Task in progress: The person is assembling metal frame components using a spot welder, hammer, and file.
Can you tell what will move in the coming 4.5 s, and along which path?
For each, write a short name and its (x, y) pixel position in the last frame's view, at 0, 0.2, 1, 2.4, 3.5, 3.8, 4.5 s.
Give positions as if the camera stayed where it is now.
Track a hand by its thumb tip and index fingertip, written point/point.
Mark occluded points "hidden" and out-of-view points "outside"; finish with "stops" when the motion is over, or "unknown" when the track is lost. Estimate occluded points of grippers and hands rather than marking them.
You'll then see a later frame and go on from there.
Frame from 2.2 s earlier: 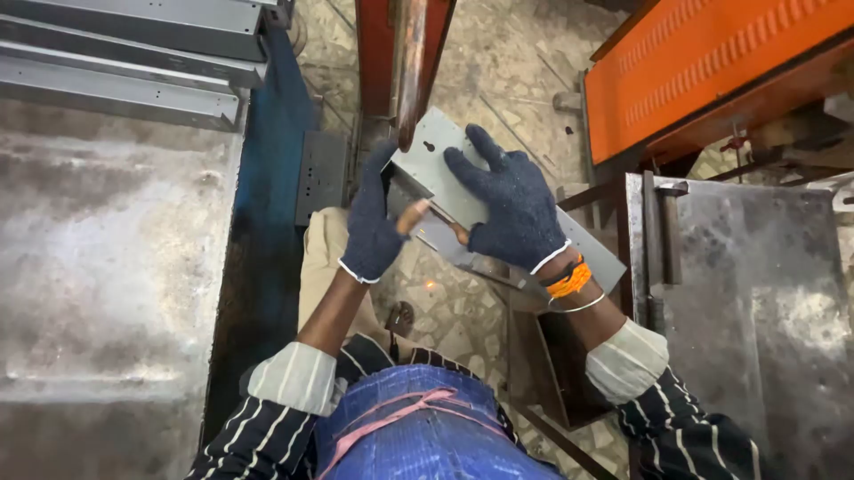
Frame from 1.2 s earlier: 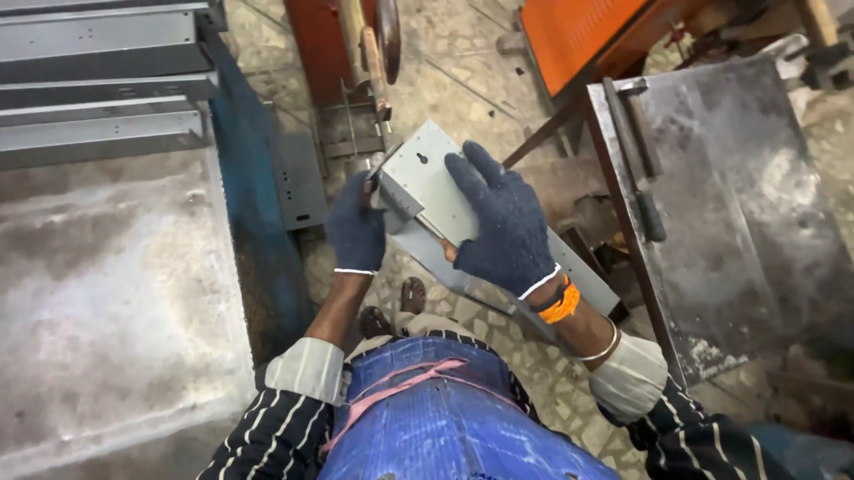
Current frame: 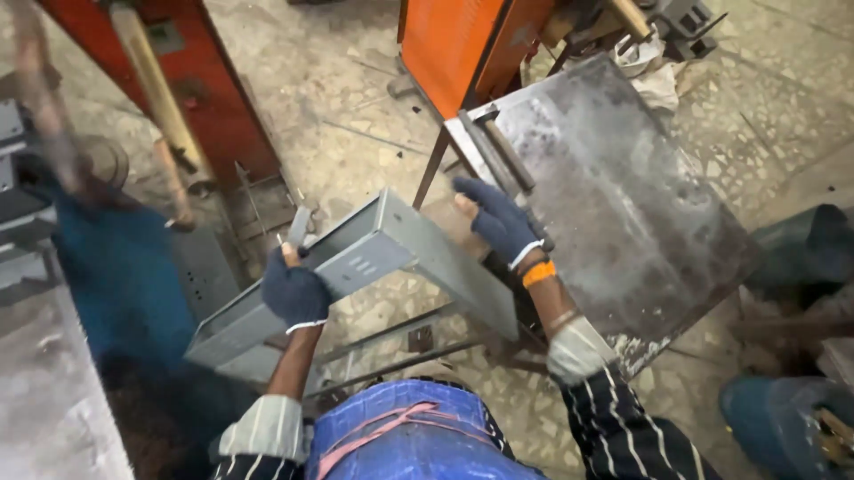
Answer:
gray sheet-metal frame: (367, 287) (359, 267) (351, 265) (332, 272) (350, 271) (350, 271) (331, 279)
wooden-handled hammer: (504, 147) (500, 142) (489, 141) (422, 215) (434, 199) (494, 145) (499, 163)
small flat metal strip: (299, 228) (300, 213) (290, 212) (291, 213) (296, 217) (301, 216) (290, 225)
left hand: (285, 245)/(298, 253) (290, 227)/(299, 242) (283, 230)/(290, 240) (282, 230)/(290, 241) (288, 235)/(295, 245) (293, 233)/(298, 246) (289, 247)/(296, 252)
right hand: (460, 203)/(459, 182) (503, 170)/(511, 155) (487, 159)/(495, 172) (435, 233)/(437, 205) (451, 211)/(453, 234) (493, 157)/(491, 161) (419, 142)/(415, 116)

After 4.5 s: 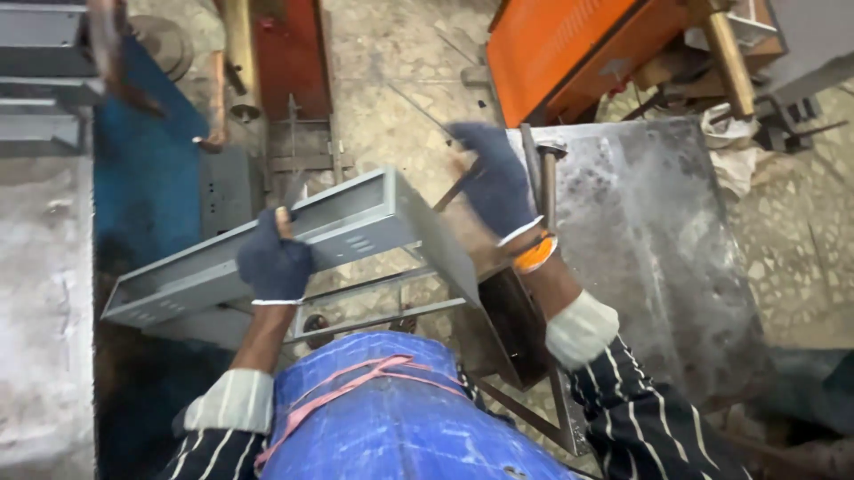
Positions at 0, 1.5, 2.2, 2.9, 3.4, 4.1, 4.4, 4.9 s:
gray sheet-metal frame: (314, 260) (165, 297) (194, 312) (125, 379) (134, 271) (125, 234) (120, 242) (116, 266)
small flat metal strip: (292, 191) (242, 236) (61, 260) (69, 257) (97, 150) (75, 108) (59, 130) (141, 228)
left hand: (283, 213)/(290, 220) (251, 267)/(244, 245) (25, 284)/(38, 300) (44, 284)/(75, 305) (66, 169)/(105, 190) (44, 122)/(88, 150) (25, 143)/(76, 169) (115, 237)/(124, 225)
right hand: (451, 157)/(457, 129) (270, 291)/(269, 278) (303, 300)/(312, 280) (204, 273)/(203, 237) (188, 246)/(208, 128) (174, 196)/(203, 102) (177, 209)/(202, 113) (132, 235)/(150, 195)

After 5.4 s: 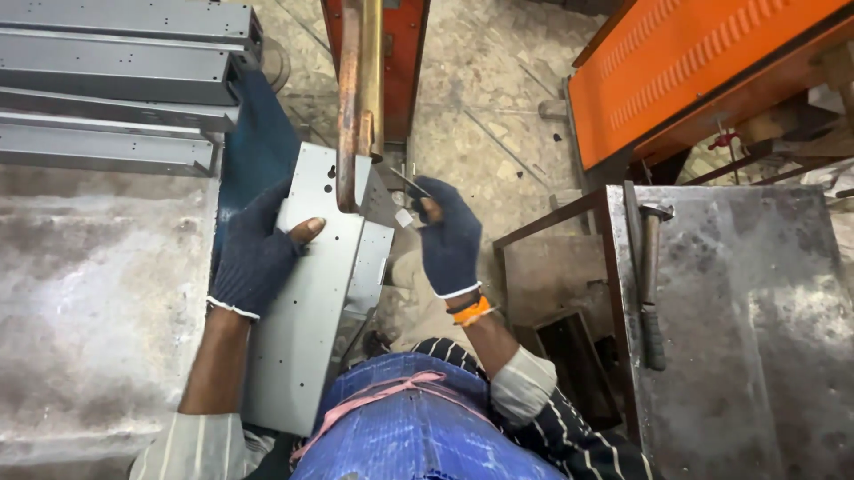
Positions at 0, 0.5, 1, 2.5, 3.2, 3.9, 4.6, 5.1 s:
small flat metal strip: (408, 183) (387, 167) hidden hidden hidden hidden hidden hidden
left hand: (321, 222)/(301, 178) (324, 222)/(306, 187) (325, 223)/(306, 188) (319, 218)/(310, 189) (321, 233)/(312, 201) (324, 231)/(316, 200) stops
right hand: (427, 198)/(420, 183) (404, 178)/(390, 156) (380, 164)/(370, 153) (357, 210)/(370, 159) (382, 192)/(370, 171) (383, 199)/(377, 174) (363, 225)/(385, 171) (359, 231)/(384, 173)

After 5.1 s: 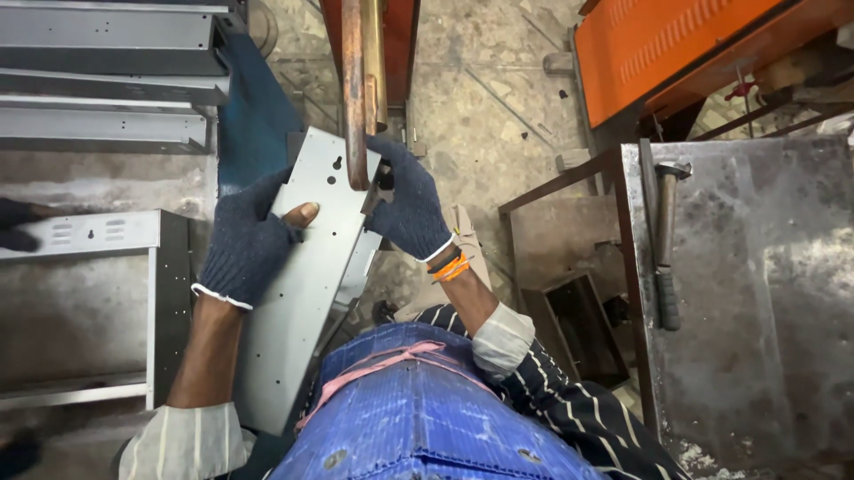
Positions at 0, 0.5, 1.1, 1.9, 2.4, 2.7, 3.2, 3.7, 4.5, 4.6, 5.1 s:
gray sheet-metal frame: (307, 273) (305, 264) (310, 248) (253, 238) (268, 245) (264, 277) (314, 318) (429, 339) (654, 348) (699, 368) outside
small flat metal strip: hidden hidden hidden hidden hidden hidden (446, 192) (525, 267) (731, 205) (732, 185) (752, 188)
left hand: (317, 207)/(303, 175) (314, 198)/(303, 165) (316, 170)/(303, 140) (302, 145)/(282, 141) (294, 152)/(282, 166) (287, 181)/(281, 199) (353, 221)/(348, 202) (518, 289)/(508, 284) (710, 222)/(674, 234) (717, 205)/(693, 221) (746, 210)/(733, 225)
right hand: (347, 206)/(369, 141) (361, 194)/(371, 136) (411, 189)/(384, 120) (380, 227)/(379, 150) (389, 220)/(384, 153) (402, 220)/(385, 176) (468, 194)/(470, 186) (605, 321)/(597, 289) (676, 418)/(706, 426) (721, 424)/(764, 436) outside

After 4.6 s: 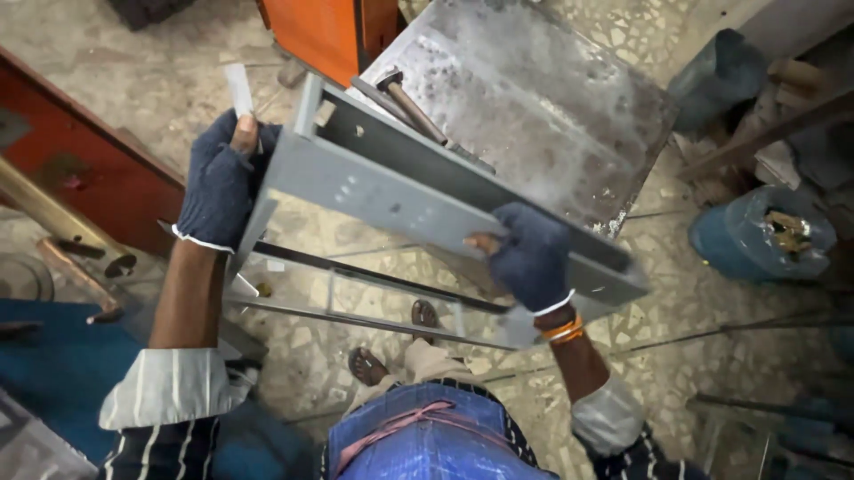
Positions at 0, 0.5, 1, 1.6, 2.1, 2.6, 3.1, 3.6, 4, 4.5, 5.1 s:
gray sheet-metal frame: (420, 220) (553, 82) outside outside outside (444, 34) stops
gray sheet-metal frame: outside outside outside outside outside outside outside outside outside outside (124, 368)
small flat metal strip: (240, 92) (300, 65) (357, 96) (367, 113) (365, 133) (240, 204) (180, 306) hidden hidden hidden hidden
left hand: (247, 117)/(270, 138) (314, 84)/(334, 99) (361, 96)/(382, 116) (374, 128)/(387, 137) (376, 145)/(381, 139) (264, 212)/(253, 198) (153, 415)/(167, 427) outside outside (197, 385)/(187, 391) (240, 255)/(253, 280)
right hand: (466, 242)/(496, 219) (500, 64)/(534, 51) outside outside outside (339, 97)/(326, 89) (191, 308)/(209, 304) (218, 363)/(217, 359) (239, 354)/(238, 350) (229, 338)/(223, 328) (272, 221)/(265, 233)

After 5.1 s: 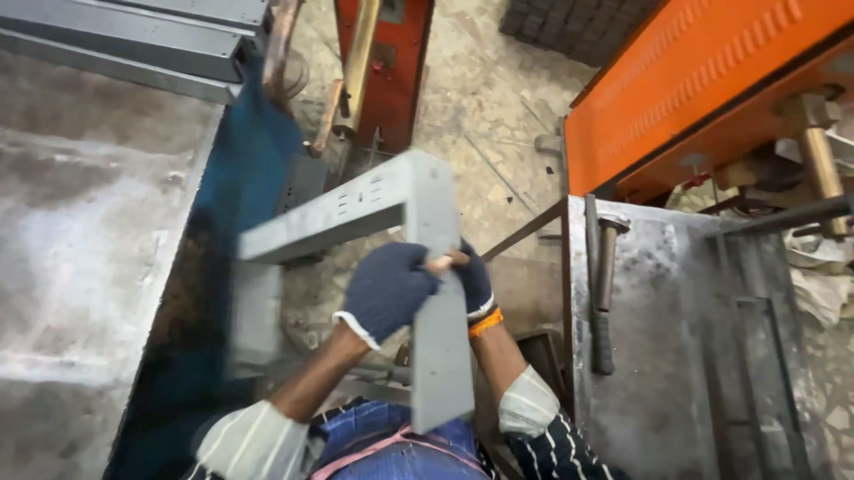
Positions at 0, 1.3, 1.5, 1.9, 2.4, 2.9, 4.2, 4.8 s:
gray sheet-metal frame: (360, 273) (303, 202) (308, 205) (306, 209) (315, 196) (325, 198) (318, 206) (304, 216)
small flat metal strip: hidden (348, 245) (342, 252) (267, 154) hidden hidden (295, 138) (305, 141)
left hand: (444, 263)/(421, 279) (348, 251)/(366, 266) (342, 258)/(359, 259) (266, 169)/(272, 162) (291, 144)/(295, 128) (311, 133)/(315, 128) (311, 138)/(298, 110) (316, 144)/(322, 123)
right hand: (455, 246)/(440, 243) (354, 211)/(384, 134) (367, 247)/(359, 161) (349, 245)/(361, 158) (340, 234)/(352, 151) (342, 228)/(354, 146) (323, 202)/(335, 114) (329, 206)/(340, 119)

